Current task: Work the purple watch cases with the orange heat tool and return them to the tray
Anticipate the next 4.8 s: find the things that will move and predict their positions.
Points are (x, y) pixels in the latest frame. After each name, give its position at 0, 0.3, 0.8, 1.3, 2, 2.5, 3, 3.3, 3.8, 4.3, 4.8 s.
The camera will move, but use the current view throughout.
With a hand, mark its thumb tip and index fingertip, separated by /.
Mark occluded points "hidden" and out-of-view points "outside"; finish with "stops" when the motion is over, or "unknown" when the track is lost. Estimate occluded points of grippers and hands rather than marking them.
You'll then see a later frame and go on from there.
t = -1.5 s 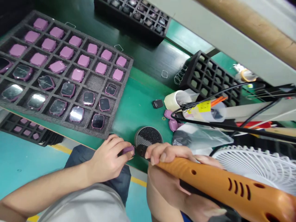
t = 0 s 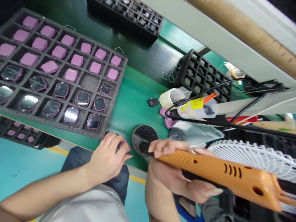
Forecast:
orange electric hand tool: (215, 171) (213, 172) (215, 180) (208, 178) (202, 181) (217, 176) (215, 176) (213, 174) (210, 182) (204, 181) (192, 180)
left hand: (128, 154)/(127, 147) (126, 157)/(130, 152) (126, 158)/(131, 153) (126, 157)/(131, 153) (126, 157)/(131, 153) (121, 155)/(130, 149) (126, 155)/(129, 149) (125, 154)/(130, 149) (122, 156)/(131, 152) (124, 156)/(131, 152) (124, 153)/(131, 152)
right hand: (224, 192)/(198, 151) (230, 196)/(200, 153) (233, 212)/(193, 154) (235, 210)/(187, 155) (216, 210)/(179, 157) (230, 198)/(194, 152) (247, 211)/(193, 153) (235, 202)/(194, 153) outside/(197, 162) outside/(188, 161) (220, 219)/(178, 161)

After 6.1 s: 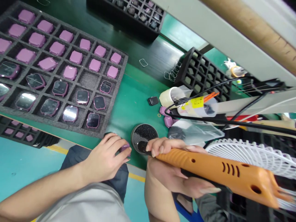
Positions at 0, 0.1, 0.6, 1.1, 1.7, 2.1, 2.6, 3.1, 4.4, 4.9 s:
orange electric hand tool: (213, 170) (214, 172) (213, 182) (205, 181) (209, 178) (216, 179) (225, 181) (224, 172) (219, 185) (201, 186)
purple watch case: (124, 147) (125, 148) (124, 148) (124, 148) (123, 147) (109, 118) (89, 78) stops
purple watch case: (70, 73) (70, 73) (70, 73) (70, 73) (70, 73) (70, 73) (70, 73) hidden (123, 150) (124, 150)
left hand: (126, 157)/(130, 152) (126, 157)/(131, 152) (126, 157)/(131, 152) (127, 158)/(131, 151) (127, 155)/(131, 152) (101, 105)/(110, 102) (76, 75)/(72, 65) unknown
right hand: (226, 194)/(189, 149) (231, 198)/(192, 150) (260, 220)/(193, 160) (241, 217)/(183, 160) (236, 216)/(183, 157) unknown

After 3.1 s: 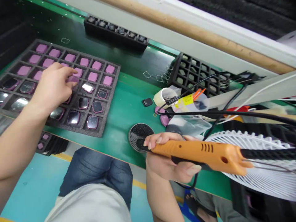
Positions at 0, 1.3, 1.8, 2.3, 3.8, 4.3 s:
orange electric hand tool: (199, 153) (186, 159) (172, 161) (167, 164) (187, 158) (178, 158)
right hand: (201, 169)/(187, 137) (199, 183)/(174, 141) (180, 182)/(163, 143) (164, 183)/(158, 145) (197, 181)/(172, 140) (192, 179)/(165, 140)

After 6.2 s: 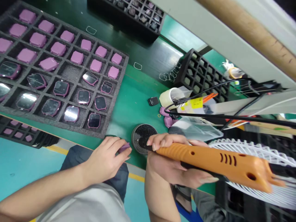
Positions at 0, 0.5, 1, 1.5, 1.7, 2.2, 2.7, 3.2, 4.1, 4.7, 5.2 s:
orange electric hand tool: (211, 161) (215, 181) (208, 180) (203, 185) (216, 180) (214, 164) (213, 164) (230, 185) (210, 183) (219, 180) (228, 176)
purple watch case: (123, 147) (125, 147) (124, 148) (124, 148) (123, 148) (125, 147) (124, 147) (125, 147) (125, 148) (122, 147) (98, 113)
left hand: (126, 155)/(131, 150) (119, 153)/(131, 150) (122, 154)/(130, 150) (122, 152)/(130, 150) (120, 153)/(131, 147) (117, 154)/(133, 151) (126, 156)/(132, 150) (124, 156)/(131, 150) (126, 156)/(131, 150) (121, 154)/(136, 145) (68, 73)/(78, 73)
right hand: (222, 182)/(197, 143) outside/(197, 158) (240, 213)/(187, 155) (215, 207)/(176, 158) (237, 210)/(190, 154) (222, 182)/(195, 144) (222, 182)/(194, 144) (274, 220)/(208, 158) (231, 211)/(181, 158) outside/(209, 163) unknown

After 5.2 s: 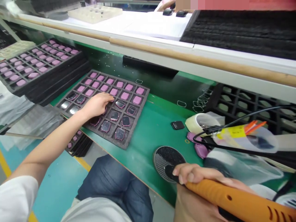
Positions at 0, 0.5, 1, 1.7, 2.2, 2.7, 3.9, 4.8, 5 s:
orange electric hand tool: (256, 204) (265, 200) (251, 202) (248, 210) outside (239, 214) (223, 205) (250, 217) (251, 219)
purple watch case: (124, 128) (111, 101) stops
purple watch case: (99, 95) (99, 94) (133, 137) (146, 167) (146, 170) (146, 170) (146, 170) (144, 169) (144, 168)
left hand: (108, 101)/(114, 101) (108, 93)/(100, 89) (130, 148)/(138, 143) (147, 175)/(152, 172) (148, 179)/(153, 176) (150, 179)/(152, 176) (147, 177)/(153, 176) (148, 182)/(153, 176) (149, 182)/(153, 175)

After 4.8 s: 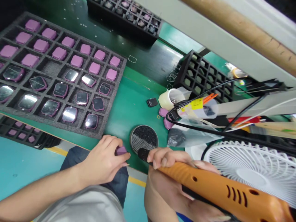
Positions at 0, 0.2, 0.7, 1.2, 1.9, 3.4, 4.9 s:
orange electric hand tool: (217, 190) (218, 191) (215, 189) (214, 194) (198, 184) hidden (213, 176)
left hand: (125, 161)/(129, 154) (125, 160)/(129, 154) (125, 160)/(130, 153) (125, 161)/(130, 156) (126, 162)/(129, 155) (128, 161)/(128, 156) (121, 156)/(128, 152)
right hand: (241, 221)/(197, 163) outside/(201, 164) outside/(195, 163) outside/(219, 172) outside/(185, 163) unknown

